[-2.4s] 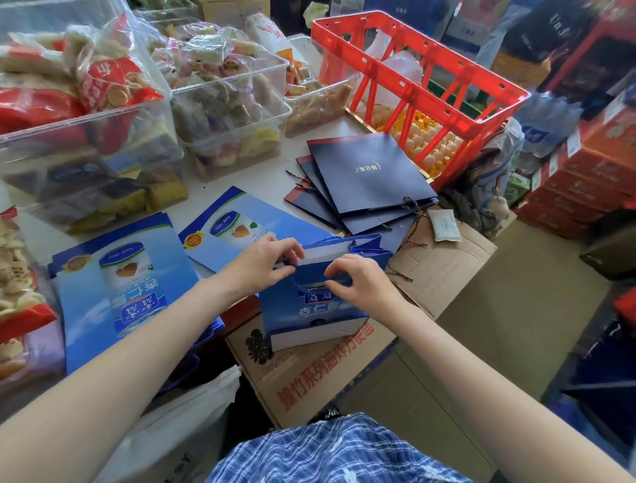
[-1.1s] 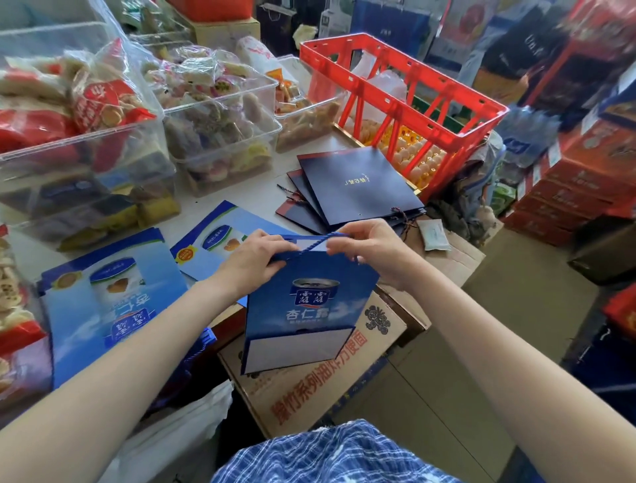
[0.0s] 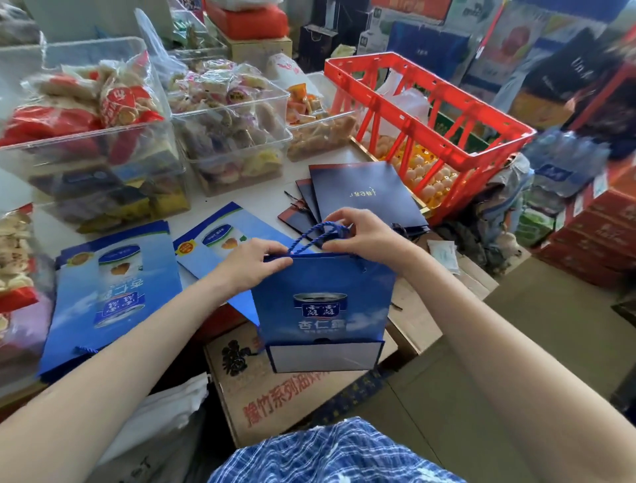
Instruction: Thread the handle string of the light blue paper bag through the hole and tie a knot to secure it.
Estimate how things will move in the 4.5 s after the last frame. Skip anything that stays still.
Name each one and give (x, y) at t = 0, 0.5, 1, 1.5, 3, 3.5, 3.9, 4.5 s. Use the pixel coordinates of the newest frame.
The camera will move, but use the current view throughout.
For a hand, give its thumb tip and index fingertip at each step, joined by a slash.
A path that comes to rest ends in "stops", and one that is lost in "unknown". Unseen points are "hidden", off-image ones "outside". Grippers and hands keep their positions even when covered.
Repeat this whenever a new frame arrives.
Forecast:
light blue paper bag: (321, 309) (271, 204) (100, 287) (134, 288) (114, 290) (113, 285) stops
light blue paper bag: (224, 244) (224, 244) (224, 244) (224, 244) (224, 244) (224, 244) (224, 244) (246, 247)
left hand: (290, 258)/(289, 254) (197, 115)/(192, 118) (68, 343)/(62, 334) (68, 351)/(89, 345) (99, 381)/(105, 344) (114, 358)/(104, 321) (148, 319)/(157, 305) (244, 327)/(250, 308)
right hand: (321, 248)/(324, 230) (273, 124)/(286, 111) (148, 306)/(145, 302) (175, 351)/(155, 317) (179, 324)/(144, 308) (161, 344)/(149, 307) (240, 301)/(241, 272) (266, 308)/(263, 304)

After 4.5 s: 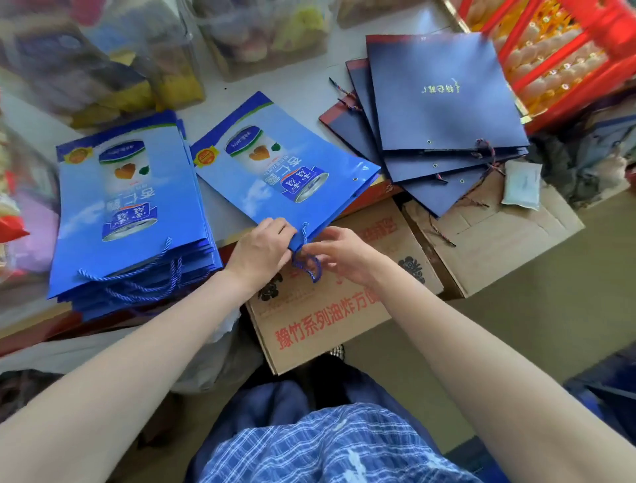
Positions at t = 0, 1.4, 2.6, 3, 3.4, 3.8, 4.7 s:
light blue paper bag: (281, 169) (422, 171) (379, 294) (374, 284) (373, 285) (373, 283) (379, 270)
left hand: (277, 266)/(285, 246) outside (352, 224)/(350, 217) (350, 207)/(349, 202) (353, 196)/(355, 189) (358, 199)/(361, 190) (367, 205)/(374, 194)
right hand: (305, 252)/(301, 244) (582, 27)/(553, 0) (414, 232)/(412, 215) (409, 223)/(411, 230) (379, 227)/(374, 234) (369, 230)/(360, 241) (380, 225)/(386, 242)

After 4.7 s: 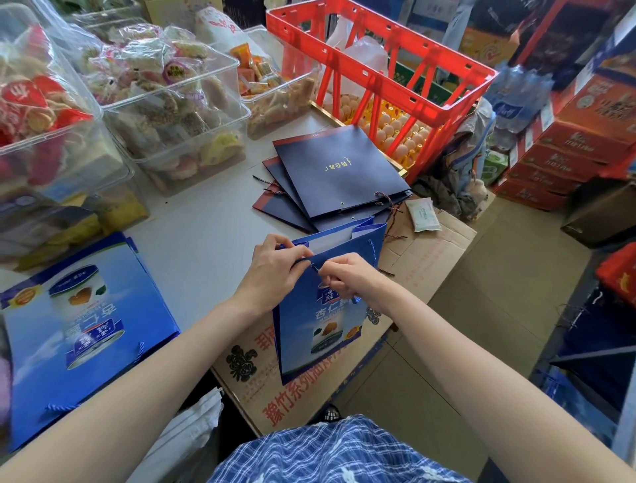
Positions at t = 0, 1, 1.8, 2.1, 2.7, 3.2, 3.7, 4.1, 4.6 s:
light blue paper bag: (328, 304) (325, 314) (338, 325) (328, 298) (319, 307) (319, 306) (333, 291) (303, 290) (289, 299)
left hand: (306, 261)/(309, 251) (305, 279)/(304, 277) (308, 268)/(309, 265) (312, 270)/(308, 267) (285, 240)/(284, 229) (286, 262)/(290, 261) (329, 258)/(337, 261) (300, 257)/(302, 256) (261, 263)/(279, 267)
right hand: (321, 272)/(328, 283) (305, 289)/(309, 284) (306, 279)/(315, 272) (307, 284)/(316, 280) (302, 279)/(312, 276) (330, 254)/(330, 245) (342, 267)/(345, 272) (308, 305)/(306, 292) (377, 243)/(374, 239)

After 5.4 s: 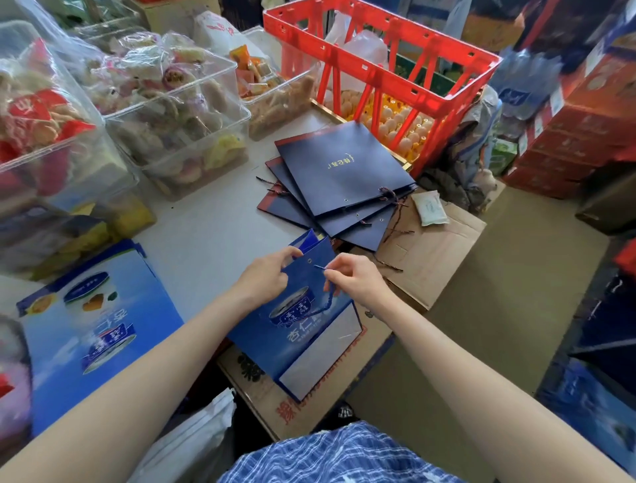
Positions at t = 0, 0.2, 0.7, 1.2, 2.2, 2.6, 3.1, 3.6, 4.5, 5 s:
left hand: (275, 272)/(299, 251) (300, 268)/(298, 267) (301, 267)/(308, 260) (307, 265)/(311, 263) (311, 272)/(316, 271) (318, 270)/(325, 268) (318, 271)/(324, 270) (320, 259)/(323, 263) (326, 266)/(326, 270) (329, 269)/(326, 276)
right hand: (326, 270)/(325, 272) (322, 272)/(325, 279) (327, 268)/(329, 274) (322, 268)/(328, 272) (326, 268)/(331, 277) (326, 275)/(334, 277) (325, 282)/(327, 271) (323, 266)/(326, 258) (322, 273)/(324, 262) (326, 279)/(330, 265)

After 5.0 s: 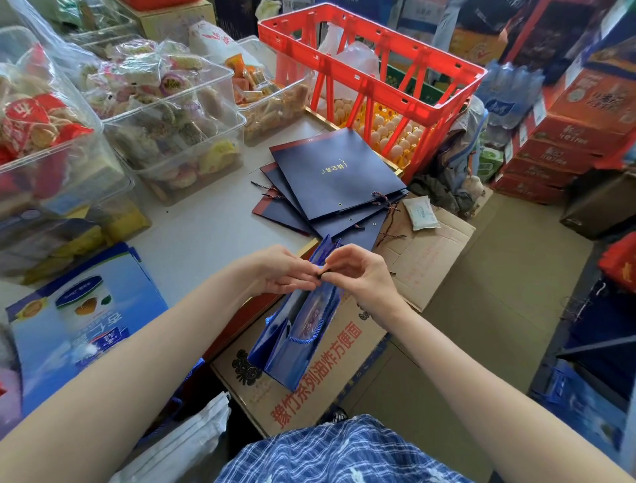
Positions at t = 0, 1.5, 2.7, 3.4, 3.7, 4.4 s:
left hand: (325, 269)/(322, 276) (313, 269)/(307, 261) (306, 262)/(299, 250) (312, 257)/(304, 248) (309, 255)/(298, 245) (309, 258)/(309, 255)
right hand: (322, 279)/(326, 265) (317, 266)/(313, 257) (315, 260)/(315, 256) (319, 256)/(310, 252) (317, 256)/(309, 252) (318, 261)/(312, 257)

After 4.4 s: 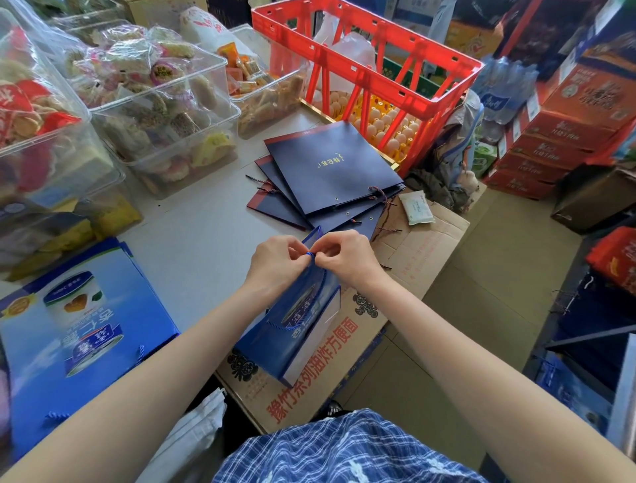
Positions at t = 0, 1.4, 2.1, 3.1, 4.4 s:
right hand: (316, 256)/(310, 252) (311, 241)/(303, 238) (317, 249)/(309, 248) (333, 245)/(327, 241) (305, 258)/(327, 263)

